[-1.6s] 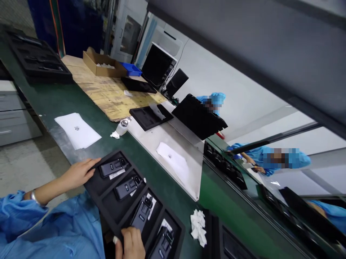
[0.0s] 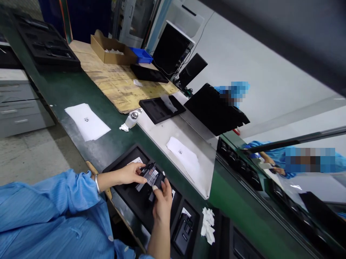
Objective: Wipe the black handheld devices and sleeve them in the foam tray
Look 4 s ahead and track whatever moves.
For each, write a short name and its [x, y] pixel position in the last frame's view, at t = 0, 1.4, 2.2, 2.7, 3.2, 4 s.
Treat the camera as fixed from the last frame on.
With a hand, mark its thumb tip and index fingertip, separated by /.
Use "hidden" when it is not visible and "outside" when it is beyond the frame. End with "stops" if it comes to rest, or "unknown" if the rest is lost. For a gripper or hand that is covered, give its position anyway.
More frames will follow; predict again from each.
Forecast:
black handheld device: [148, 172] [157, 179] [154, 195] [141, 199] [143, 193] [146, 193]
black handheld device: [156, 179] [165, 181] [161, 200] [150, 202] [150, 199] [153, 198]
left hand: [147, 181]/[149, 167] [154, 188]/[161, 171] [144, 197]/[163, 186] [137, 192]/[151, 194] [138, 191]/[152, 178] [136, 192]/[153, 180]
right hand: [154, 184]/[164, 176] [162, 188]/[168, 179] [154, 206]/[163, 187] [149, 209]/[152, 192] [149, 209]/[158, 193] [151, 210]/[159, 195]

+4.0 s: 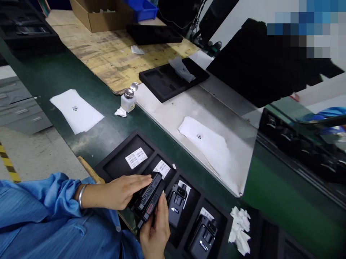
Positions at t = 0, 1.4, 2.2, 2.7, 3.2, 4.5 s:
black handheld device: [147, 193] [161, 159] [138, 151] [134, 145] stops
black handheld device: [154, 201] [167, 181] [160, 174] stops
black handheld device: [177, 204] [177, 204] [177, 204] [178, 206] [182, 204] [187, 219]
black handheld device: [203, 238] [203, 238] [203, 238] [203, 231] [205, 230] [191, 222]
left hand: [133, 193]/[153, 180] [158, 172]/[168, 149] [150, 159]/[155, 141] [176, 204]/[180, 180] [181, 220]/[195, 193] [191, 217]/[190, 195]
right hand: [153, 213]/[162, 198] [153, 182]/[165, 168] [187, 189]/[195, 185] [195, 232]/[213, 229] [198, 234]/[214, 225] [195, 230]/[198, 211]

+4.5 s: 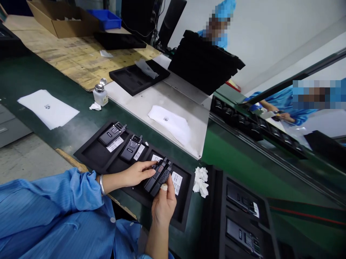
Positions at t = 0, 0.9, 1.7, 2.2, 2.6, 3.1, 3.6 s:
black handheld device: [155, 175] [148, 189] [140, 195] [142, 190] [147, 197] [155, 176] [145, 166]
black handheld device: [162, 181] [155, 193] [147, 201] [148, 198] [154, 202] [173, 183] [178, 191]
left hand: [157, 172]/[159, 161] [142, 184]/[158, 177] [132, 201]/[142, 194] [133, 202]/[144, 194] [142, 192]/[157, 190] [163, 153]/[157, 164] [162, 153]/[153, 153]
right hand: [164, 183]/[168, 174] [149, 194]/[163, 181] [138, 206]/[151, 199] [137, 205]/[152, 198] [143, 200]/[161, 188] [185, 181]/[172, 177] [185, 178]/[178, 181]

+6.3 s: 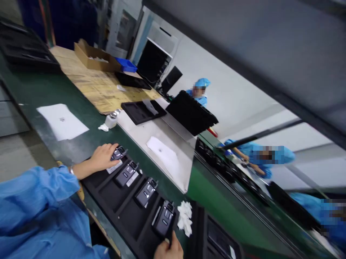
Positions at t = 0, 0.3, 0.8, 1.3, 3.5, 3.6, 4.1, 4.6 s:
black foam tray: [130, 204] [119, 195] [126, 193] stops
white wiping cloth: [185, 214] [185, 214] [186, 210] [187, 208] [114, 143] [115, 151] [128, 180] [132, 178]
left hand: [119, 159]/[118, 144] [119, 157]/[118, 143] [118, 158]/[117, 143] [117, 159]/[118, 145] [114, 141]/[111, 141] [114, 149]/[113, 147] [118, 171]/[119, 169] [122, 170]/[125, 166]
right hand: [166, 230]/[171, 225] [167, 242]/[169, 233] [186, 220]/[185, 217] [192, 218]/[192, 216] unknown

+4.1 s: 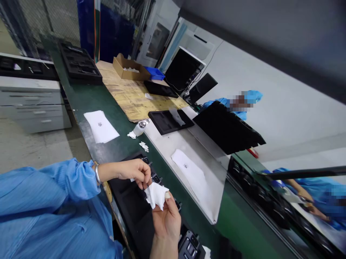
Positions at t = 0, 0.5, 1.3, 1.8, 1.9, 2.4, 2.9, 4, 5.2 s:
black handheld device: [140, 163] [140, 163] [140, 163] [141, 166] [139, 167] [139, 168] [138, 166] [133, 173] [132, 169]
white wiping cloth: [156, 195] [160, 193] [145, 184] [150, 149] [151, 137] [144, 126] [147, 124] [151, 179] [139, 166]
left hand: [148, 184]/[148, 182] [152, 184]/[153, 178] [147, 179]/[150, 181] [135, 167]/[140, 164] [133, 169]/[136, 171] [133, 172]/[129, 175] [132, 167]/[132, 172] [135, 183]/[141, 155] [134, 179]/[140, 152]
right hand: [166, 193]/[161, 189] [172, 199]/[170, 198] [147, 186]/[146, 183] [150, 152]/[150, 149] [152, 137]/[151, 135] [145, 127]/[142, 127] [147, 126]/[144, 126] [155, 189]/[151, 180] [153, 173]/[142, 168]

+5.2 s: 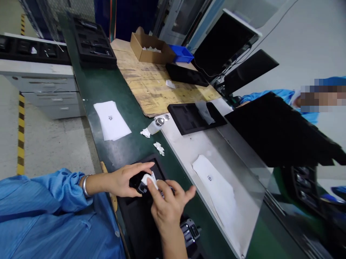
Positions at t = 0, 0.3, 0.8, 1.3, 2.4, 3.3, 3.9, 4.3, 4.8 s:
black handheld device: [141, 182] [154, 172] [155, 175] stops
black handheld device: [158, 202] [158, 202] [175, 215] [160, 228] [170, 207] stops
black handheld device: [189, 234] [189, 234] [189, 234] [189, 234] [184, 244] outside outside [185, 234] [185, 234]
white wiping cloth: [149, 181] [192, 227] outside [168, 226] outside outside outside outside outside
left hand: [141, 196]/[152, 164] [160, 177]/[168, 155] [171, 224]/[189, 195] [160, 243]/[178, 208] [198, 248]/[210, 215] outside outside/[220, 247] outside outside
right hand: [167, 193]/[153, 183] [199, 241]/[195, 226] outside [189, 241]/[175, 227] outside outside outside outside outside

